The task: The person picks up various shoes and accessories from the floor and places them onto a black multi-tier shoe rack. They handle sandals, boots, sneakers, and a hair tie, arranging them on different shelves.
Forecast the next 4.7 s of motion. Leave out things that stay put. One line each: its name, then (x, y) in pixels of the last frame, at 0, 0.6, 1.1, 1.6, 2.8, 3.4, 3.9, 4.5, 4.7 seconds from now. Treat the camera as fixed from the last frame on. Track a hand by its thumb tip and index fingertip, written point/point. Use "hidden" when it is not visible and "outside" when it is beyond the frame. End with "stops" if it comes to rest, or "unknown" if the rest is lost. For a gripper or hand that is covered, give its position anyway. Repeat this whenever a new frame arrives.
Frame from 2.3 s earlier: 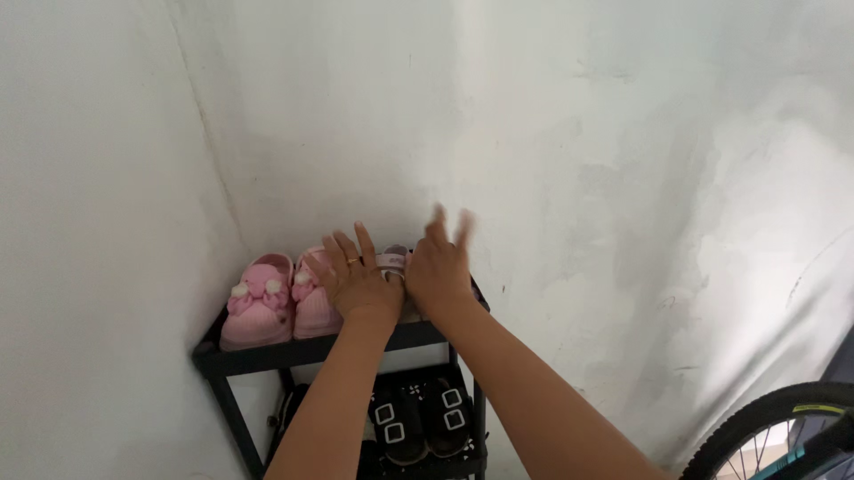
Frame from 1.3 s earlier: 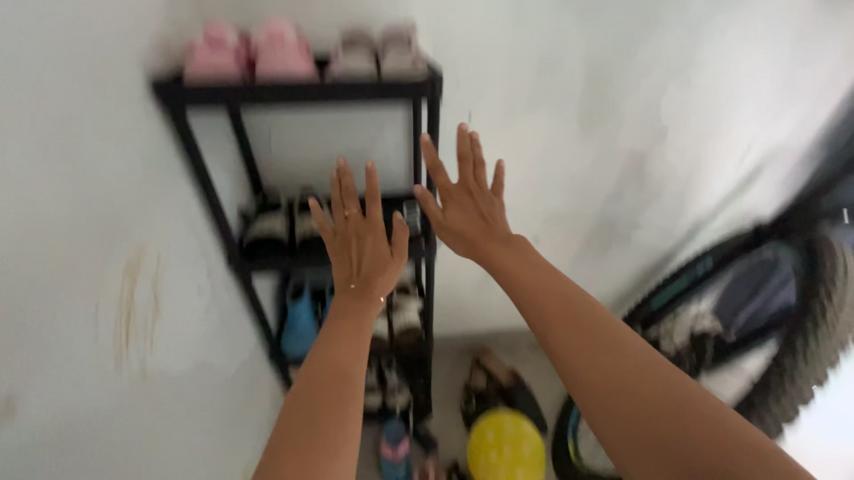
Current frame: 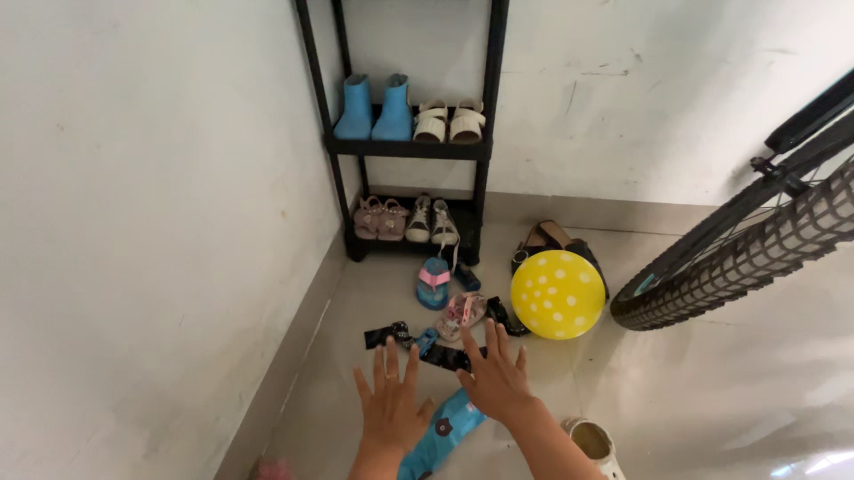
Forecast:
blue flip-flop with pink strap: hidden outside outside outside (492, 336) (483, 256) (463, 258) (476, 262) (479, 266)
left hand: (429, 404)/(412, 347) (440, 429)/(414, 367) outside outside (472, 349)/(476, 358) (425, 287)/(424, 247) (414, 283)/(415, 253) (430, 286)/(432, 276) (431, 297)/(431, 280)
right hand: (461, 374)/(465, 327) (460, 424)/(456, 365) outside outside (483, 417)/(487, 341) (485, 268)/(485, 241) (471, 275)/(469, 246) (480, 276)/(479, 254) (478, 281)/(475, 267)

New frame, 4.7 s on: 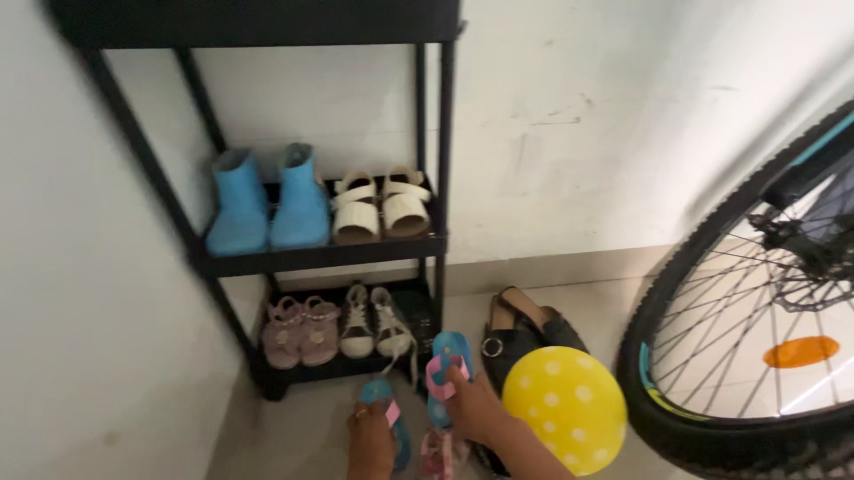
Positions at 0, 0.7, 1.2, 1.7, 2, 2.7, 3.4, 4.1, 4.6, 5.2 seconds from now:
blue flip-flop with pink strap: (448, 376) (331, 313) (310, 313) (305, 327) stops
blue flip-flop with pink strap: (386, 419) (298, 311) (284, 302) (263, 322) stops
pink patterned child's sandal: (439, 456) (439, 456) (439, 456) (439, 456) (439, 456) (439, 456) (440, 473) outside outside outside
left hand: (389, 427)/(386, 401) (294, 326)/(293, 299) (291, 312)/(299, 291) (302, 324)/(286, 279) (340, 353)/(322, 300) outside/(416, 433) (424, 461)/(427, 468) (534, 464)/(538, 449) outside outside
right hand: (452, 402)/(444, 381) (344, 322)/(345, 287) (322, 328)/(324, 300) (342, 331)/(344, 278) (416, 331)/(403, 271) outside/(456, 425) (459, 478)/(437, 408) outside/(570, 471) outside outside

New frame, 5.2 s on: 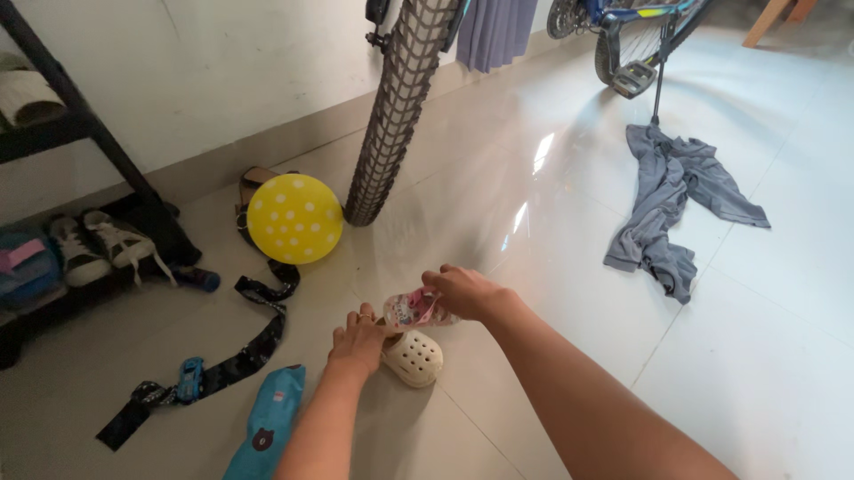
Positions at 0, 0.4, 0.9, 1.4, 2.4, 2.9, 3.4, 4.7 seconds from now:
pink patterned child's sandal: (420, 308) (405, 330) (394, 348) (375, 334) (77, 295) (120, 254) (121, 233) (102, 238)
cream clog: (411, 355) (386, 311) (391, 310) (376, 290) (73, 261) (139, 226) (166, 218) (144, 220)
left hand: (373, 353)/(393, 329) (365, 326)/(362, 328) (372, 312)/(366, 329) (349, 338)/(345, 311) (0, 293)/(15, 254) (104, 259)/(134, 276) (101, 224)/(103, 231) (121, 249)/(98, 220)
right hand: (436, 297)/(428, 287) (425, 316)/(412, 306) (416, 337)/(401, 330) (394, 324)/(383, 312) (65, 292)/(46, 245) (112, 247)/(118, 222) (160, 239)/(165, 217) (146, 237)/(135, 208)

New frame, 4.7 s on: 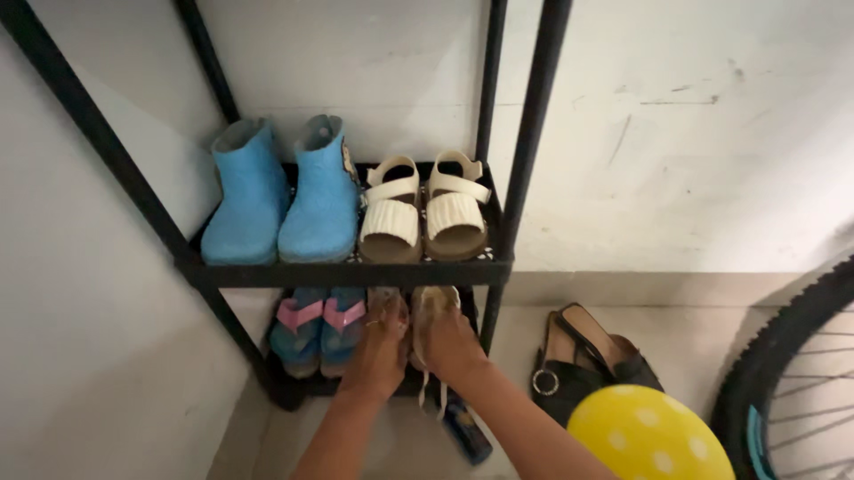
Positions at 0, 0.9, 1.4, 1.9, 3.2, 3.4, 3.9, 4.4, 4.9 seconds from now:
cream clog: (434, 317) (456, 325) stops
black pointed mule with ring buckle: (560, 377) (541, 369) (515, 387) (377, 445) (371, 223) (374, 232) (367, 223) (328, 230) (328, 230)
black pointed mule with ring buckle: (617, 359) (590, 354) (559, 365) (604, 459) (454, 221) (461, 229) (458, 219) stops
left hand: (398, 346)/(394, 297) (552, 390)/(555, 369) (526, 402)/(513, 386) (420, 420)/(406, 401) (402, 194)/(392, 203) (409, 190)/(398, 186) (415, 206)/(394, 187) (333, 264)/(309, 224) outside
right hand: (426, 339)/(432, 297) (588, 367)/(585, 354) (576, 385)/(575, 374) (564, 432)/(544, 419) (436, 205)/(417, 188) (439, 210)/(429, 195) (439, 222)/(425, 179) (423, 266)/(414, 201) (450, 444)/(421, 395)

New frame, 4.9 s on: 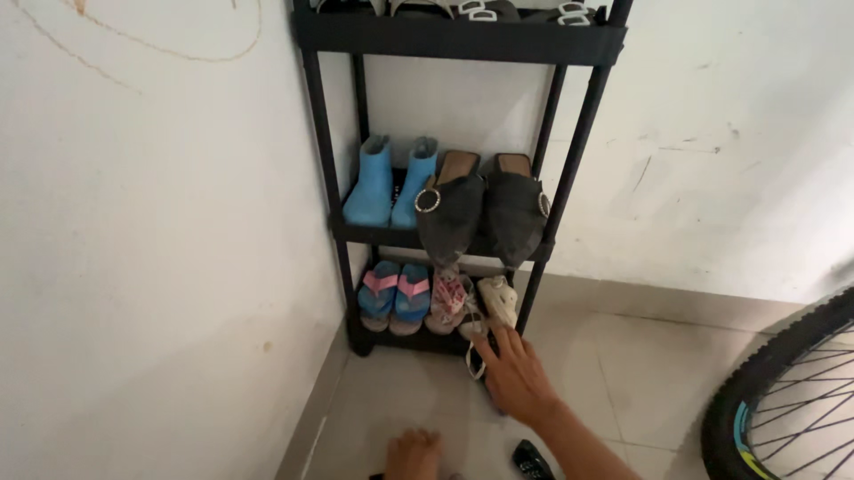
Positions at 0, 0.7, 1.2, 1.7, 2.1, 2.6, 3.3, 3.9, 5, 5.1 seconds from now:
blue bottle with black cap: hidden hidden (418, 188) outside outside outside outside outside outside outside
small blue toy car: hidden hidden (321, 146) outside outside outside outside outside hidden hidden
left hand: (466, 449)/(449, 422) (402, 346)/(381, 340) (339, 151)/(316, 144) outside outside outside outside outside outside outside
right hand: (494, 371)/(475, 332) (474, 353)/(479, 325) (442, 198)/(442, 157) outside outside outside outside outside outside outside

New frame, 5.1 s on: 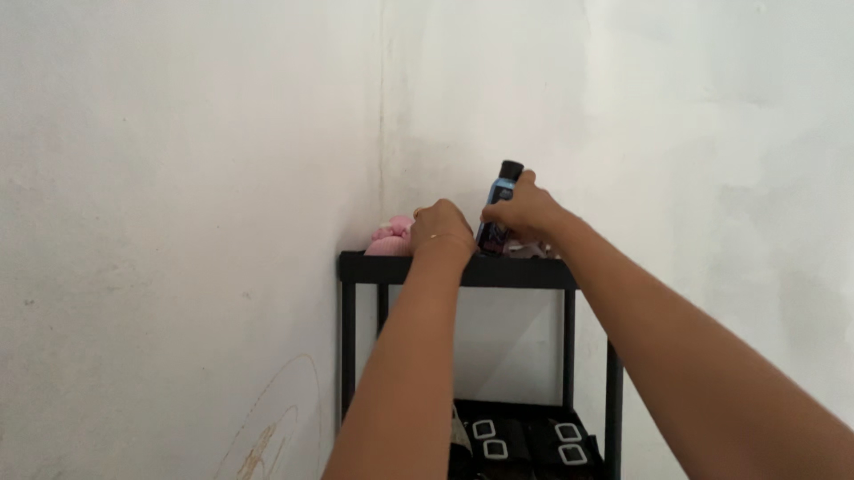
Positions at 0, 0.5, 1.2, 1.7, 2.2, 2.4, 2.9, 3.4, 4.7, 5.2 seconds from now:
blue bottle with black cap: (499, 207) (507, 191) (477, 208) (480, 215) hidden hidden hidden hidden hidden hidden
left hand: (467, 235)/(455, 223) (473, 235)/(454, 219) (472, 241)/(461, 214) (475, 234)/(465, 223) (445, 375)/(447, 339) outside outside outside outside outside
right hand: (484, 222)/(531, 183) (488, 207)/(545, 177) (476, 228)/(504, 233) (483, 220)/(490, 208) (494, 363)/(486, 337) outside outside outside outside outside

